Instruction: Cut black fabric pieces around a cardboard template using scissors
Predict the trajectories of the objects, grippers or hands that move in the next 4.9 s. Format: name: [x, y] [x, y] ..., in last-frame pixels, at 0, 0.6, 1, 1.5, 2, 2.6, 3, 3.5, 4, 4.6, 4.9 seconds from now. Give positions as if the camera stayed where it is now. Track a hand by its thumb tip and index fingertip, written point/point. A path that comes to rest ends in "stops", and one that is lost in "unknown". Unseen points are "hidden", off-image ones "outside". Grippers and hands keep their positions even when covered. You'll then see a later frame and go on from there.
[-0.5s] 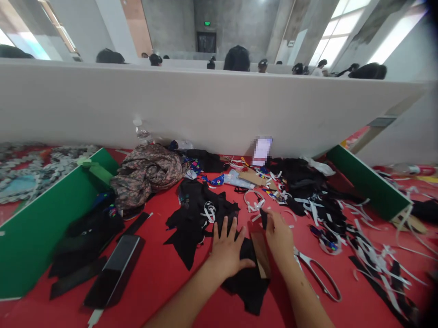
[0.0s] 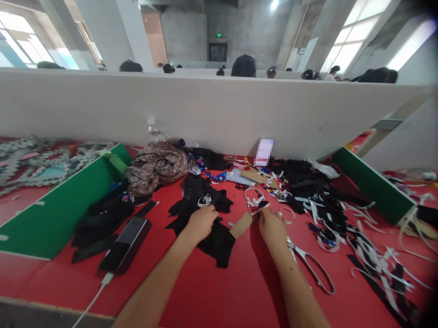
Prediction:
brown cardboard template: [241, 225] [237, 227] [240, 227] [240, 227] [240, 227] [240, 227] [241, 229] [262, 220] [254, 259] [224, 236] [225, 240]
small black fabric piece: [217, 242] [208, 241] [208, 241] [208, 241] [207, 238] [212, 182] [209, 184] [206, 186] stops
large black fabric piece: [194, 202] [200, 203] [196, 196] [192, 187] [177, 177] [181, 185] [198, 199] [224, 236] [214, 230] [215, 237] [216, 237]
tangle of white strips: [205, 201] [205, 201] [211, 210] [218, 212] [214, 215] [218, 180] stops
left hand: [221, 228]/[223, 223] [200, 188]/[196, 187] [197, 178]/[196, 176] [188, 172]/[189, 157] [173, 155]/[175, 138] [184, 160]/[189, 143] [203, 175]/[207, 152] [233, 205]/[241, 192] [229, 253]/[229, 229] [220, 246]/[216, 237] [224, 254]/[220, 244]
right hand: [263, 215]/[259, 214] [242, 217]/[242, 216] [209, 189]/[212, 187] [220, 180]/[217, 187] [215, 232]/[216, 216] [216, 196]/[212, 196] [242, 225]/[231, 213] [266, 223]/[269, 219] [258, 264]/[257, 254] [231, 242]/[228, 229] [233, 247]/[228, 233]

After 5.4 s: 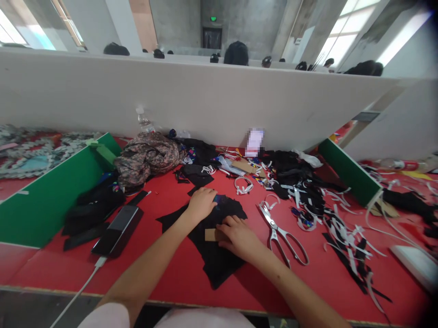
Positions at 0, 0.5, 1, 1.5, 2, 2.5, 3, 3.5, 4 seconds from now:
brown cardboard template: [215, 235] [222, 241] [224, 201] [210, 201] [195, 216] [202, 224] [215, 229] [227, 214] hidden
large black fabric piece: [207, 230] [211, 234] [213, 234] [211, 234] [211, 235] [210, 237] [215, 235] [223, 228] [218, 220]
left hand: [216, 204]/[217, 196] [216, 201]/[211, 203] [216, 197]/[219, 198] [210, 202]/[216, 198] [213, 208]/[220, 201] [209, 217]/[218, 209] [198, 206]/[203, 201] [229, 222]/[232, 230] [225, 209]/[248, 209]
right hand: [221, 245]/[217, 228] [227, 248]/[220, 233] [221, 202]/[227, 201] [223, 206]/[222, 195] [217, 215]/[214, 206] [221, 216]/[222, 210] [230, 217]/[230, 211] [233, 208]/[232, 206] unknown

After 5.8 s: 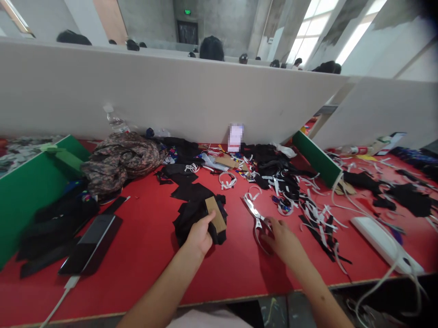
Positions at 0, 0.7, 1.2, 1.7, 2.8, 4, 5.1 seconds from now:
brown cardboard template: [216, 214] [220, 214] [221, 210] [214, 214] [215, 228] [223, 214] [224, 211]
large silver scissors: [259, 218] [245, 214] [236, 212] [246, 227] [239, 259] [230, 219] [223, 216]
left hand: [217, 212]/[218, 209] [221, 212]/[221, 209] [223, 218]/[224, 213] [215, 219]/[215, 213] [217, 232]/[218, 224] [209, 225]/[220, 221] [216, 228]/[222, 228]
right hand: [265, 233]/[265, 220] [233, 227]/[240, 216] [226, 219]/[231, 211] [244, 233]/[240, 228] [247, 259]/[231, 281] [228, 230]/[232, 223] [223, 228]/[228, 220]

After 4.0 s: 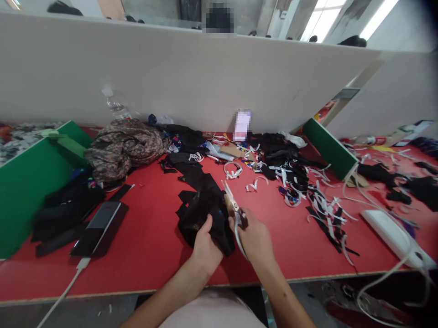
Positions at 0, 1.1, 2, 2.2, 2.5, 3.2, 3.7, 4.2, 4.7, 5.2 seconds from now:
brown cardboard template: [229, 204] [230, 201] [217, 204] [220, 198] [221, 200] [219, 199] [220, 200] [221, 200] stops
large silver scissors: [236, 209] [229, 206] [252, 219] [249, 235] [246, 235] stops
large black fabric piece: [205, 215] [203, 212] [200, 207] stops
left hand: [214, 214]/[226, 211] [222, 217]/[228, 218] [219, 209]/[221, 205] [223, 205]/[223, 200] [224, 205]/[224, 199] [222, 204]/[221, 197] [223, 204]/[221, 198] [224, 205]/[223, 198] stops
right hand: [234, 219]/[238, 213] [229, 217]/[234, 210] [251, 225]/[244, 225] [251, 241]/[243, 245] [249, 239]/[239, 244] [241, 244]/[233, 243] [243, 243]/[235, 248] [243, 244]/[236, 247] [244, 240]/[235, 241] [244, 241]/[234, 236]

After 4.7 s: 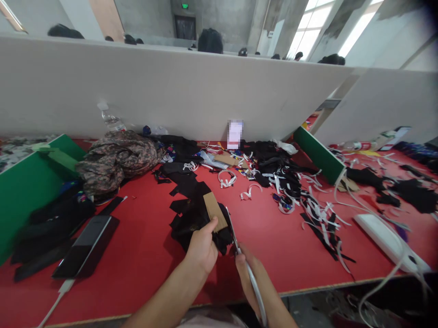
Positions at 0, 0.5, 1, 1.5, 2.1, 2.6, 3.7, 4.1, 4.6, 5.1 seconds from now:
right hand: [237, 252]/[229, 253] [237, 253]/[227, 247] [239, 251]/[228, 246] [239, 249]/[229, 248] [238, 252]/[228, 243] [238, 249]/[227, 242] [239, 250]/[231, 240] [238, 252]/[230, 243] stops

